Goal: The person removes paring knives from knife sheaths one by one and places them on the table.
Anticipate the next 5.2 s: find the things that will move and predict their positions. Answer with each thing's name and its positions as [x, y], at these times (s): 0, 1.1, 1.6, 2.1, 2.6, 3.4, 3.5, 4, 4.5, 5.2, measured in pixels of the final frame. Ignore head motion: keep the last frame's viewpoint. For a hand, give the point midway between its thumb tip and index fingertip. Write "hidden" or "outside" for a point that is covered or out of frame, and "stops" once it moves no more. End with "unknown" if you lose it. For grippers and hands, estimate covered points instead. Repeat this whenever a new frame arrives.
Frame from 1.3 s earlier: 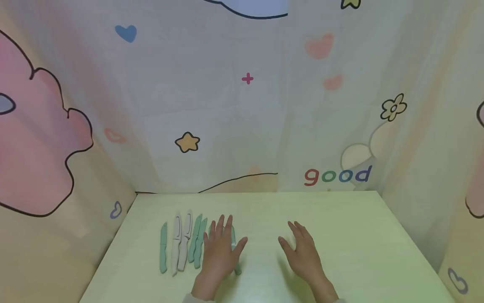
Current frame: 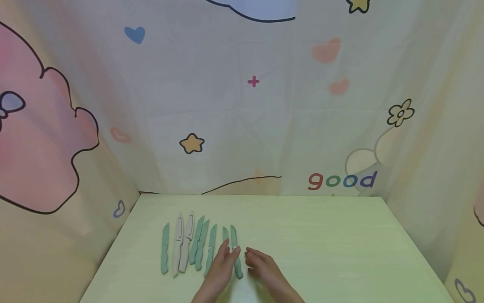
paring knife with green handle: [237, 258] [240, 255] [241, 254] [253, 257] [260, 257] [266, 258] [266, 258] [268, 258] stops
green knife sheath: [234, 237] [237, 237] [237, 235] [250, 234] [260, 234] [265, 235] [265, 235] [267, 235] stops
left hand: [235, 236] [238, 243] [240, 246] [255, 247] [261, 248] [266, 251] stops
right hand: [248, 245] [247, 248] [248, 249] [256, 250] [262, 250] [267, 250] [267, 250] [269, 250] stops

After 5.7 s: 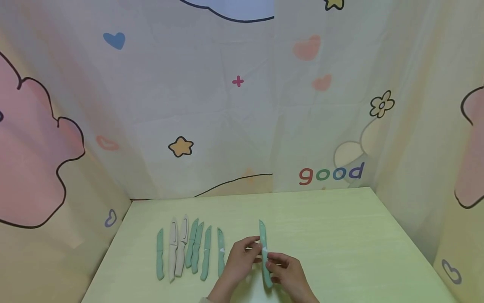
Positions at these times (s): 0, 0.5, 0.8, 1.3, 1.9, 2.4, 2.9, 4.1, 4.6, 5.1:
paring knife with green handle: [265, 257] [265, 259] [264, 259] [264, 260] [264, 262] [263, 263] [263, 265] [264, 274] [263, 275] [268, 271]
left hand: [262, 234] [262, 229] [263, 230] [264, 231] [263, 232] [262, 229] [261, 228] stops
right hand: [265, 251] [265, 253] [264, 254] [264, 256] [263, 259] [263, 261] [262, 263] [263, 275] [264, 276] [266, 270]

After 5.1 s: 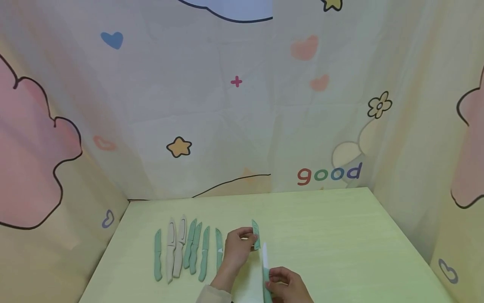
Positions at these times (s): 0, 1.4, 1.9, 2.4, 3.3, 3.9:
paring knife with green handle: [266, 272] [269, 261] [269, 260] [270, 256] [273, 252] [275, 252]
green knife sheath: [256, 234] [262, 251] [262, 254] [264, 256] [267, 258] [269, 258]
left hand: [257, 227] [263, 242] [263, 246] [265, 248] [267, 250] [270, 250]
right hand: [265, 270] [268, 256] [268, 257] [270, 254] stops

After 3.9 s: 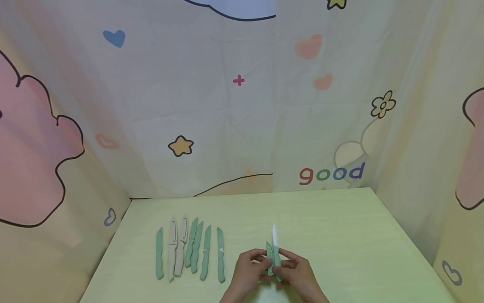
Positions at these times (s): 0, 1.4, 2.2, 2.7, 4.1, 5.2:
paring knife with green handle: [276, 252] [289, 244] [294, 235] [294, 231] stops
green knife sheath: [270, 258] [282, 249] [287, 233] stops
left hand: [272, 249] [281, 245] [287, 235] [287, 233] [286, 227] [279, 234]
right hand: [274, 252] [286, 246] [293, 235] [293, 231] [293, 226] [285, 233]

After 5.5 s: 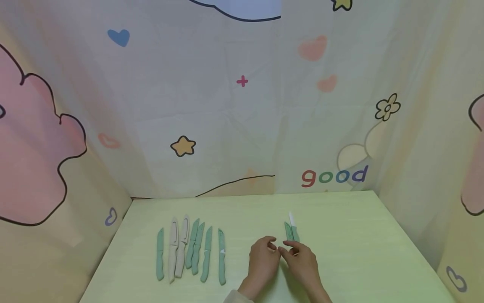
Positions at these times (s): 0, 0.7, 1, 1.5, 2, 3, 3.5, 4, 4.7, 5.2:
paring knife with green handle: [222, 258] [222, 258] [222, 258] [222, 258] [222, 258] [224, 260] [227, 259] [229, 259] [240, 262] [247, 262]
green knife sheath: [222, 240] [222, 240] [222, 240] [222, 240] [222, 240] [220, 242] [224, 239] [226, 237] [238, 239] [245, 239]
left hand: [276, 238] [256, 245] [249, 246] [227, 251] [222, 255] [224, 254] [226, 252] [231, 254] [242, 257] [249, 257]
right hand: [280, 239] [260, 248] [254, 248] [243, 253] [233, 257] [234, 259] [236, 257] [238, 256] [243, 257] [249, 257]

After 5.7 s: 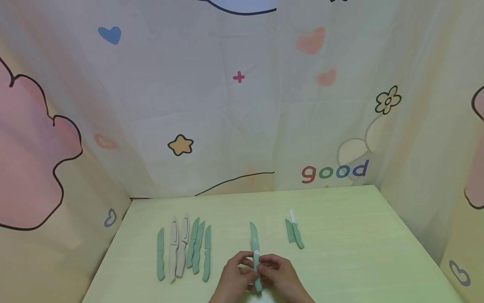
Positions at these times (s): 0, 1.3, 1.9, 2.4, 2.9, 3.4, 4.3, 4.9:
paring knife with green handle: [256, 261] [262, 263] [263, 263] [262, 265] [262, 266] [261, 266] [262, 268] [262, 271]
left hand: [259, 256] [264, 258] [262, 256] [259, 235] stops
right hand: [258, 256] [263, 259] [263, 259] [263, 261] [263, 262] [262, 262] [262, 265] [263, 270]

